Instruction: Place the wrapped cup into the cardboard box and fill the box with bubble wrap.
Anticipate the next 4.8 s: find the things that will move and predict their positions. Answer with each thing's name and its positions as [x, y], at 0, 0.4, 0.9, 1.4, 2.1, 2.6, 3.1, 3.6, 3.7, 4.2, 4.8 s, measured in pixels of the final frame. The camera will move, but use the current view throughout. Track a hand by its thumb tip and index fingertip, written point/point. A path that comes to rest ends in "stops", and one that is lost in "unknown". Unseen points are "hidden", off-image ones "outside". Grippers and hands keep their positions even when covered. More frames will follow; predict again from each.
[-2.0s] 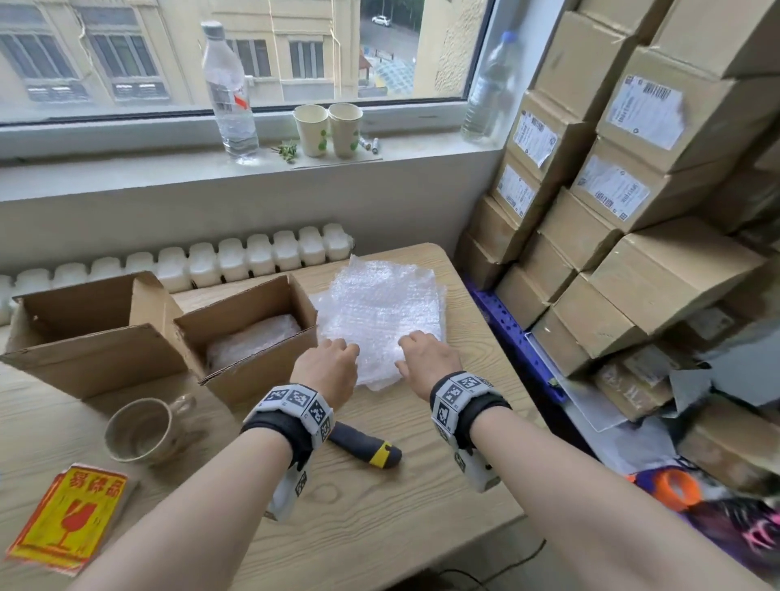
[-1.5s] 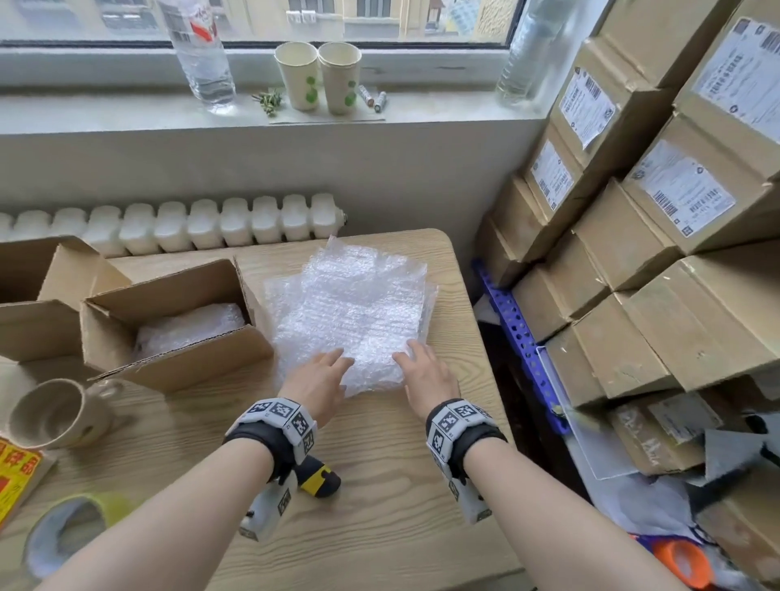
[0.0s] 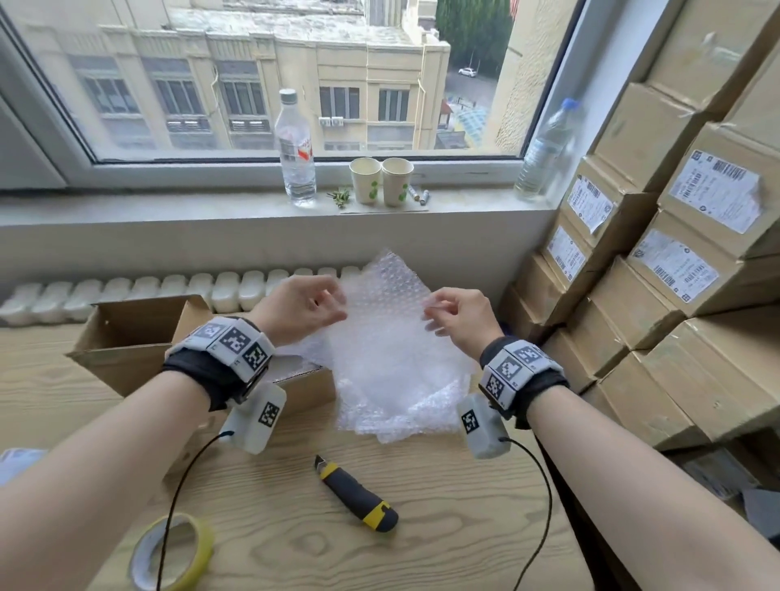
small cardboard box: [299, 380] [299, 380] [299, 380] [299, 380] [299, 380] [268, 377] [281, 379] [276, 376] [276, 373] [277, 378] [279, 370]
bubble wrap sheet: [384, 335] [387, 365] [375, 364] [322, 332] [287, 391] [298, 351] [252, 371] [243, 372] [242, 369] [236, 375] [235, 379]
left hand: [347, 318]/[344, 308] [340, 321]/[345, 314] [350, 348]/[345, 350] [292, 336]/[296, 331] [256, 375]/[261, 365] [231, 380]/[232, 369] [247, 408]/[235, 392] [245, 411]/[225, 390] [246, 410]/[221, 385] [247, 412]/[233, 393] [250, 418]/[235, 373]
right hand: [428, 308]/[424, 312] [429, 305]/[412, 308] [400, 307]/[394, 298] [348, 348]/[344, 337] [317, 336]/[310, 356] [309, 341]/[308, 332] [258, 347]/[259, 332] [245, 374]/[248, 369] [244, 372]/[246, 371] [239, 369]/[240, 363] [251, 398]/[243, 388]

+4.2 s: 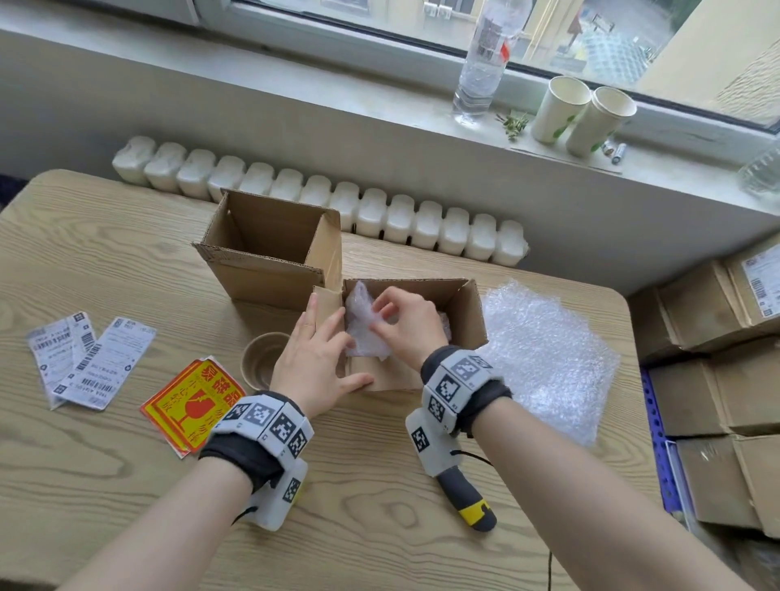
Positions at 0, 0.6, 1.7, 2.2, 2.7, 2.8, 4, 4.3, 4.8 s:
small cardboard box: [402, 335] [408, 326] [419, 329] [404, 330] stops
bubble wrap sheet: [546, 357] [546, 357] [546, 357] [546, 357] [564, 362] [565, 361] [575, 334] [517, 360] [557, 334]
left hand: [375, 372]/[357, 341] [378, 380]/[363, 318] [436, 316]/[427, 308] [558, 366]/[550, 358] [541, 431]/[538, 391] [541, 436]/[539, 393] [510, 276]/[515, 285] [454, 263]/[455, 237] [529, 337]/[495, 281]
right hand: [373, 319]/[374, 312] [381, 357]/[367, 337] [471, 318]/[463, 297] [590, 382]/[584, 365] [579, 428]/[568, 402] [582, 424]/[569, 403] [584, 350]/[598, 326] [582, 333]/[580, 303] [595, 288]/[602, 280]

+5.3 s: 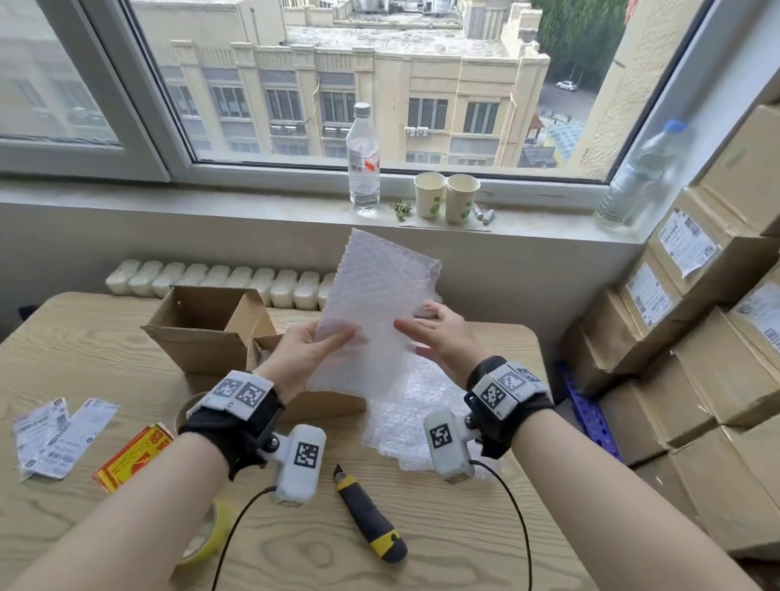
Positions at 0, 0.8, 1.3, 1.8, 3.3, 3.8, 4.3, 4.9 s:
small cardboard box: [311, 390] [311, 390] [311, 390] [314, 378] [300, 370] stops
bubble wrap sheet: [375, 311] [335, 376] [346, 350] [340, 349] [336, 355] stops
left hand: [353, 330]/[359, 329] [291, 340]/[309, 348] [305, 353]/[301, 335] [313, 390]/[313, 385] [311, 400]/[286, 371] [308, 399]/[287, 382] [301, 401]/[276, 387] [302, 391]/[303, 381]
right hand: [395, 324]/[415, 304] [376, 344]/[359, 342] [358, 340]/[380, 329] [353, 327]/[347, 317] [330, 381]/[328, 376] [330, 380]/[339, 366] [327, 394]/[344, 393] [328, 391]/[337, 372]

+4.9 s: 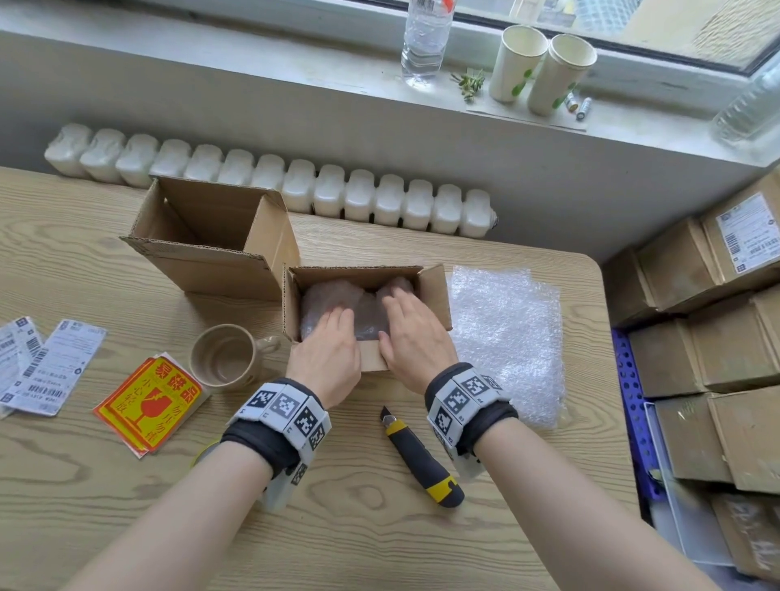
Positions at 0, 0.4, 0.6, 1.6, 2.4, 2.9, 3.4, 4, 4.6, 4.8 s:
bubble wrap sheet: [507, 339] [507, 339] [507, 339] [507, 339] [494, 341] [495, 345] [518, 361] [529, 317] [407, 314] [386, 313]
left hand: [354, 336]/[349, 319] [359, 336]/[348, 319] [358, 342]/[345, 327] [380, 305]/[390, 290] [476, 401]/[467, 363] [443, 371]/[462, 348] [501, 327]/[504, 320] [497, 225]/[504, 243] [357, 284]/[357, 258] [329, 337]/[337, 284]
right hand: [383, 335]/[390, 310] [372, 331]/[394, 329] [376, 339]/[398, 343] [444, 315]/[446, 289] [534, 417]/[531, 372] [548, 394]/[537, 379] [580, 396]/[594, 353] [574, 353]/[578, 334] [481, 342]/[482, 290] [458, 342]/[462, 284]

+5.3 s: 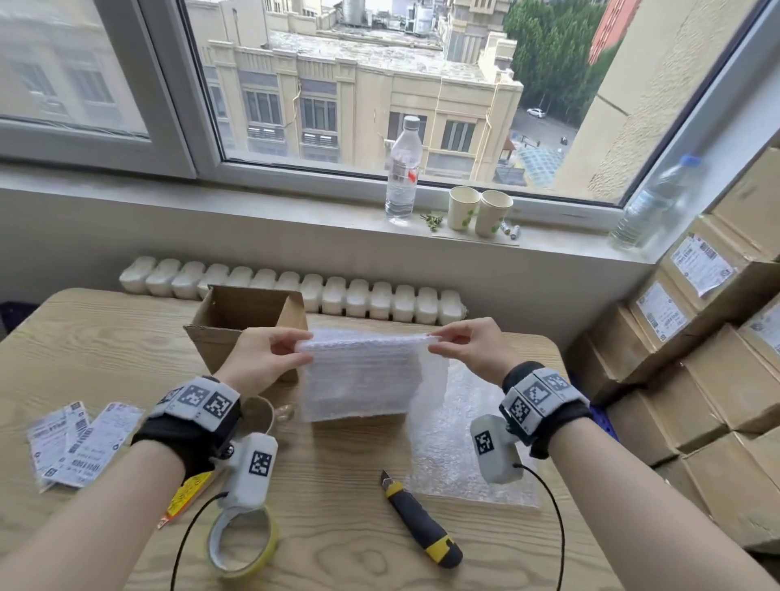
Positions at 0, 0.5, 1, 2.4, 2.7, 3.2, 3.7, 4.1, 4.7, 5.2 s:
bubble wrap sheet: [366, 375] [351, 313] [366, 354] [356, 364] [353, 369] [365, 380] [361, 384] [355, 383] [348, 386] [348, 386]
left hand: [312, 356]/[313, 333] [281, 357]/[280, 345] [284, 396]/[306, 381] [326, 409]/[331, 400] [329, 417]/[332, 412] [325, 438]/[341, 395] [336, 416]/[356, 365] [331, 409]/[332, 379] [315, 435]/[318, 428] [303, 433]/[308, 420]
right hand: [429, 347]/[429, 336] [420, 356]/[414, 358] [433, 411]/[420, 400] [376, 374]/[377, 361] [371, 388]/[378, 365] [375, 404]/[389, 372] [379, 403]/[371, 366] [377, 403]/[381, 376] [391, 420]/[388, 410] [387, 423]/[383, 425]

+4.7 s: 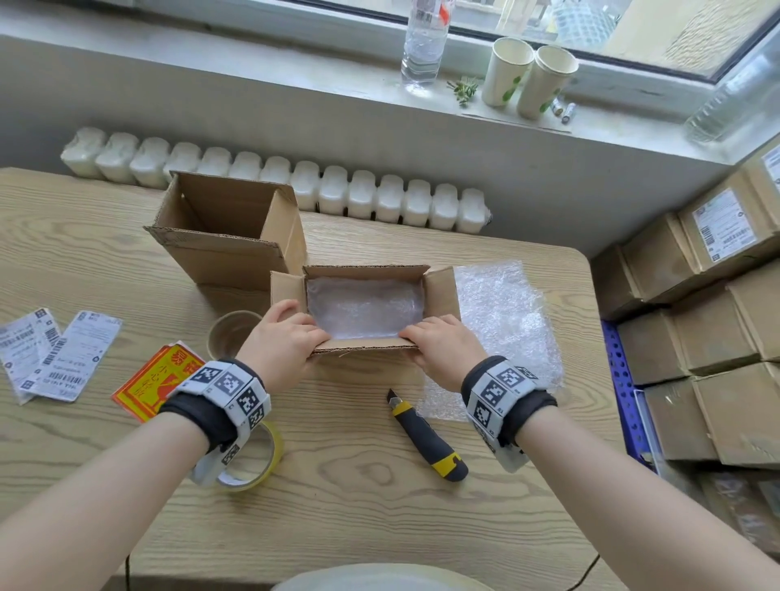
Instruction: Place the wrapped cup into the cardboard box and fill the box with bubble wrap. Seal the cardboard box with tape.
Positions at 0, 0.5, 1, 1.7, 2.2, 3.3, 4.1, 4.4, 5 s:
small cardboard box: [364, 312] [351, 316] [350, 319] [359, 313] [354, 314] [350, 316] [348, 323] [348, 323] [365, 319]
yellowish tape roll: [249, 456] [249, 456] [249, 456] [249, 456] [249, 456] [249, 456] [250, 455] [252, 456] [334, 338]
left hand: [317, 359]/[320, 351] [303, 356]/[308, 341] [323, 369]/[309, 340] [303, 342]/[304, 340] [306, 342]/[303, 335] [330, 334]/[335, 291] [251, 509]/[289, 441] [261, 481]/[286, 433] [345, 350]/[349, 302]
right hand: [403, 346]/[399, 333] [398, 349]/[393, 349] [373, 368]/[384, 342] [432, 310]/[395, 271] [400, 318]/[395, 264] [366, 356]/[359, 313] [373, 357]/[356, 304] [378, 357]/[355, 303] [369, 323]/[350, 305]

